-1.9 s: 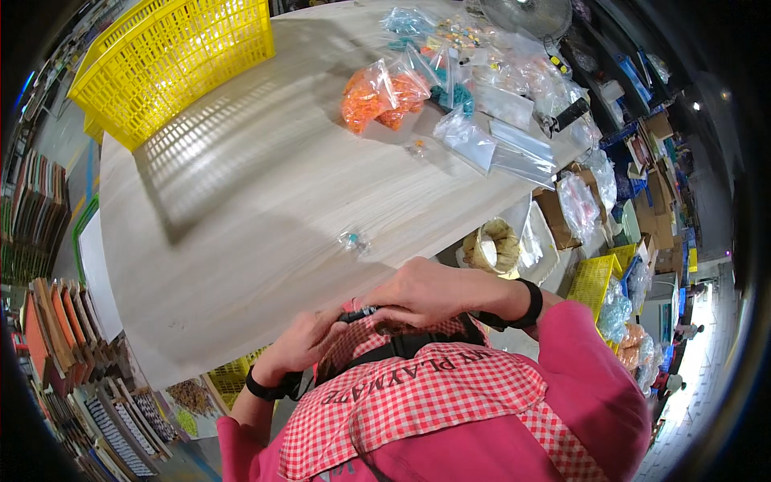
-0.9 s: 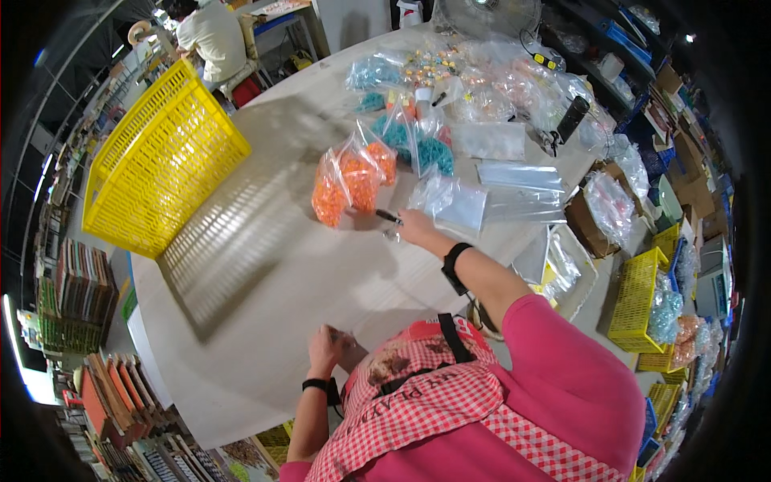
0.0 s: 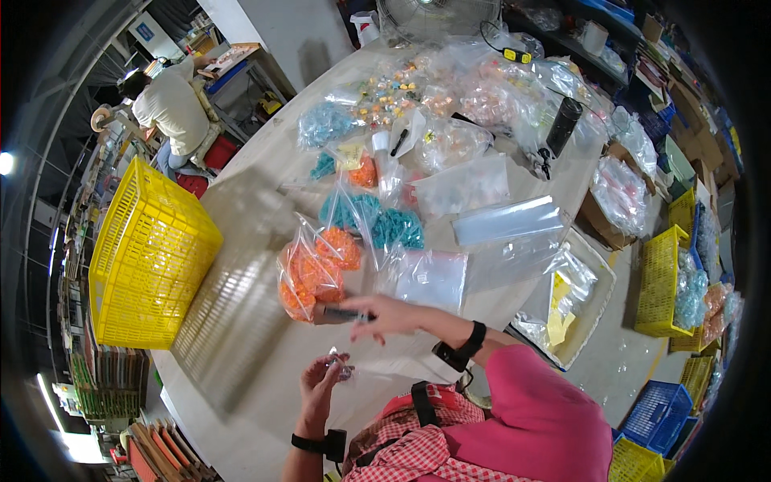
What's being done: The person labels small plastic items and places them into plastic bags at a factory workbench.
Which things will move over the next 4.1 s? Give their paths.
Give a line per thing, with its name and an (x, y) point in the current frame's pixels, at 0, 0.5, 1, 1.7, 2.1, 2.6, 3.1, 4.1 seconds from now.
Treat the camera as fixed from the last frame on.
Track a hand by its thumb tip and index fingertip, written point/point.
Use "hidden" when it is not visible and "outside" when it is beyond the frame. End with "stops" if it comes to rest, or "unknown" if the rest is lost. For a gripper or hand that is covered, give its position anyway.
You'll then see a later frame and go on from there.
black marker pen: (347, 315) (413, 214) (420, 196) (403, 175) (411, 136) (424, 109) (424, 109) hidden
small clear bag with teal piece: (339, 368) (327, 383) (329, 384) (331, 387) (330, 387) (330, 393) (328, 406) hidden
small clear bag with orange piece: (337, 360) (329, 379) (331, 380) (334, 382) (332, 383) (333, 391) (327, 405) hidden
large translucent zip bag of samples: (463, 187) (463, 187) (463, 187) (463, 187) (463, 187) (463, 187) (479, 201) (314, 440)
left hand: (337, 365)/(339, 357) (316, 381)/(319, 375) (320, 381)/(321, 375) (322, 383)/(324, 377) (321, 384)/(322, 377) (323, 389)/(315, 371) (320, 400)/(324, 385) (296, 414)/(297, 409)
right hand: (353, 327)/(344, 305) (412, 217)/(407, 203) (425, 209)/(416, 194) (396, 181)/(395, 175) (395, 157)/(405, 146) (444, 190)/(431, 178) (449, 204)/(446, 203) (315, 411)/(316, 403)

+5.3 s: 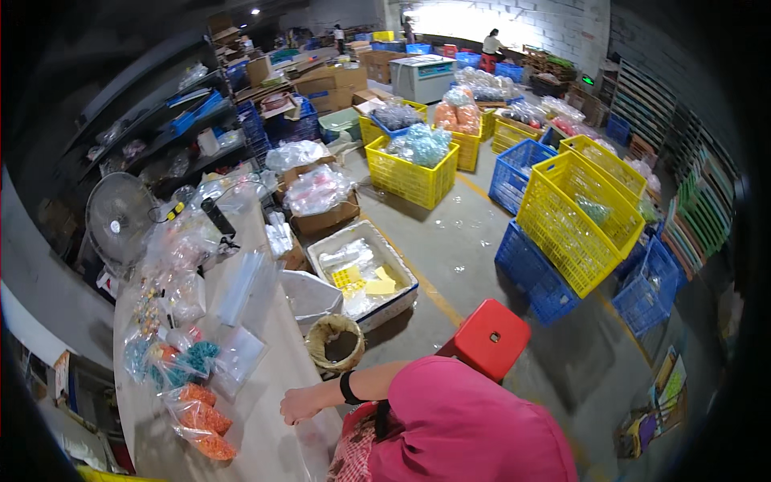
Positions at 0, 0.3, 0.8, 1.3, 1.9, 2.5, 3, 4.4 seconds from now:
large translucent zip bag of samples: (313, 441) (307, 456) outside outside outside outside outside outside
left hand: (302, 474)/(295, 471) outside (304, 443)/(302, 442) (311, 471)/(313, 472) outside outside/(317, 480) (330, 468)/(329, 466) outside
right hand: (298, 424)/(298, 422) (297, 412)/(295, 413) (303, 431)/(300, 428) (301, 443)/(300, 444) (297, 434)/(296, 432) (298, 434)/(295, 433) (298, 438)/(296, 436) (284, 425)/(282, 422)

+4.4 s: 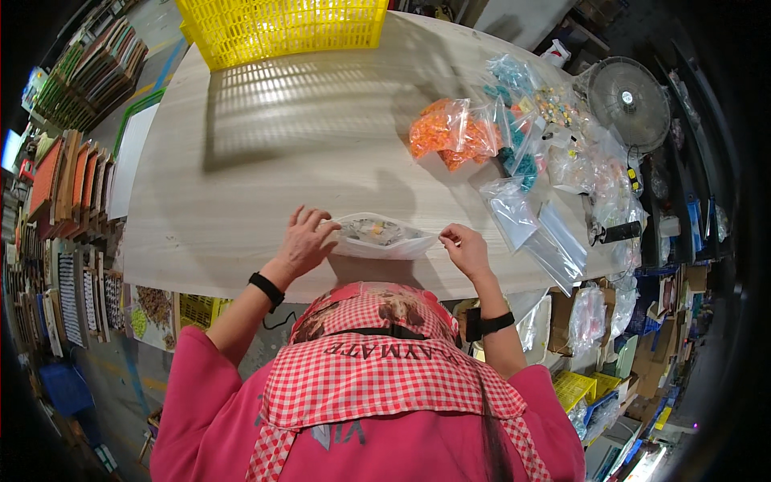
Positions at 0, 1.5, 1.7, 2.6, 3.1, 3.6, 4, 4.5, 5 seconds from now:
large translucent zip bag of samples: (379, 236) (382, 234) (382, 231) (342, 238) (350, 239) (351, 241) (345, 241) (336, 241) (330, 242)
left hand: (335, 243)/(337, 230) (316, 244)/(315, 228) (309, 242)/(310, 229) (279, 229)/(282, 223) (340, 236)/(347, 226) (360, 233)/(360, 230) (340, 233)/(339, 230) (327, 231)/(326, 228) (328, 232)/(328, 228)
right hand: (442, 238)/(444, 236) (319, 242)/(320, 239) (319, 243)/(320, 242) (397, 235)/(397, 232) (404, 236)/(404, 234) (398, 238)/(397, 237) (395, 237)/(394, 235) (374, 241)/(371, 237) (357, 242)/(353, 238)

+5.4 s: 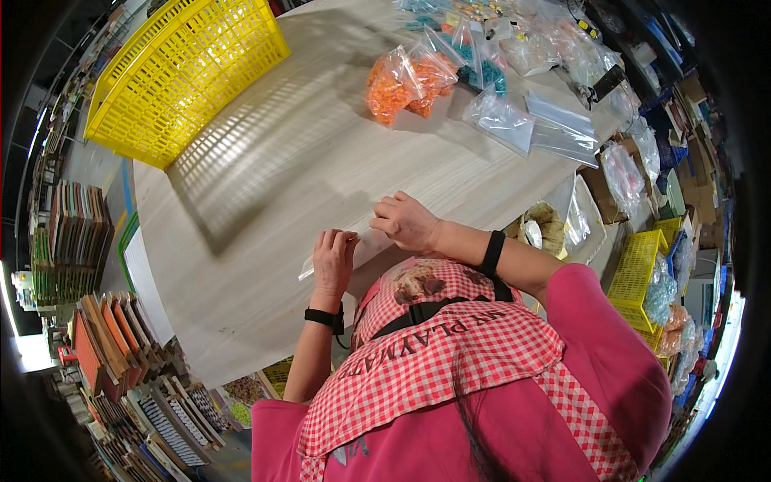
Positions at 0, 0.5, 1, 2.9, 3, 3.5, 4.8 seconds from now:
large translucent zip bag of samples: (363, 247) (361, 247) (361, 251) (358, 253) (356, 254) (347, 245) (513, 60)
left hand: (356, 240)/(352, 237) (356, 240)/(353, 237) (356, 243)/(354, 241) (351, 247)/(348, 244) (349, 248)/(345, 246) (326, 257)/(322, 257) (388, 257)/(369, 230)
right hand: (386, 230)/(382, 228) (384, 234)/(370, 229) (377, 240)/(366, 236) (372, 246)/(370, 242) (356, 244)/(358, 238) (394, 224)/(396, 217) (528, 51)/(528, 54)

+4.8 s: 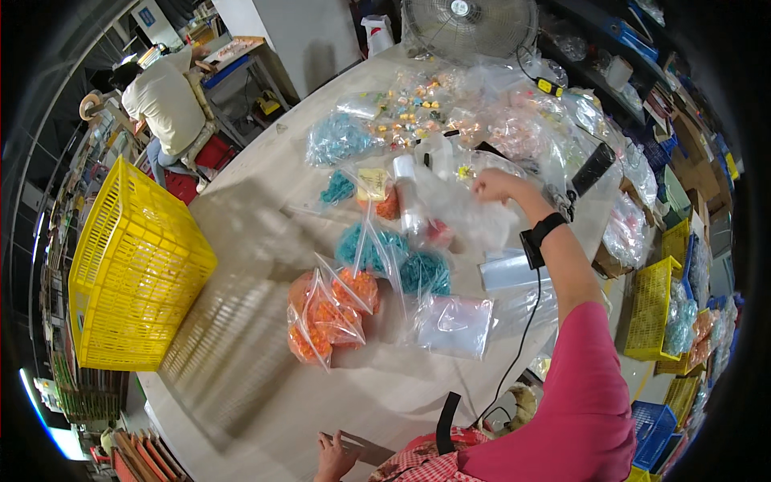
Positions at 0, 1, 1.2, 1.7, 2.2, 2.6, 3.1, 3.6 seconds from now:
black marker pen: (451, 134) (454, 119) (446, 146) hidden hidden hidden hidden hidden
left hand: (359, 450)/(339, 430) (368, 468)/(346, 442) (368, 463)/(349, 437) (366, 446)/(348, 424) (359, 477)/(352, 468) outside outside outside
right hand: (482, 187)/(483, 189) (473, 140)/(477, 137) (466, 158)/(471, 150) (386, 263)/(367, 242) (364, 411)/(339, 398) (333, 474)/(317, 458) (362, 437)/(353, 422) (354, 341)/(362, 348)

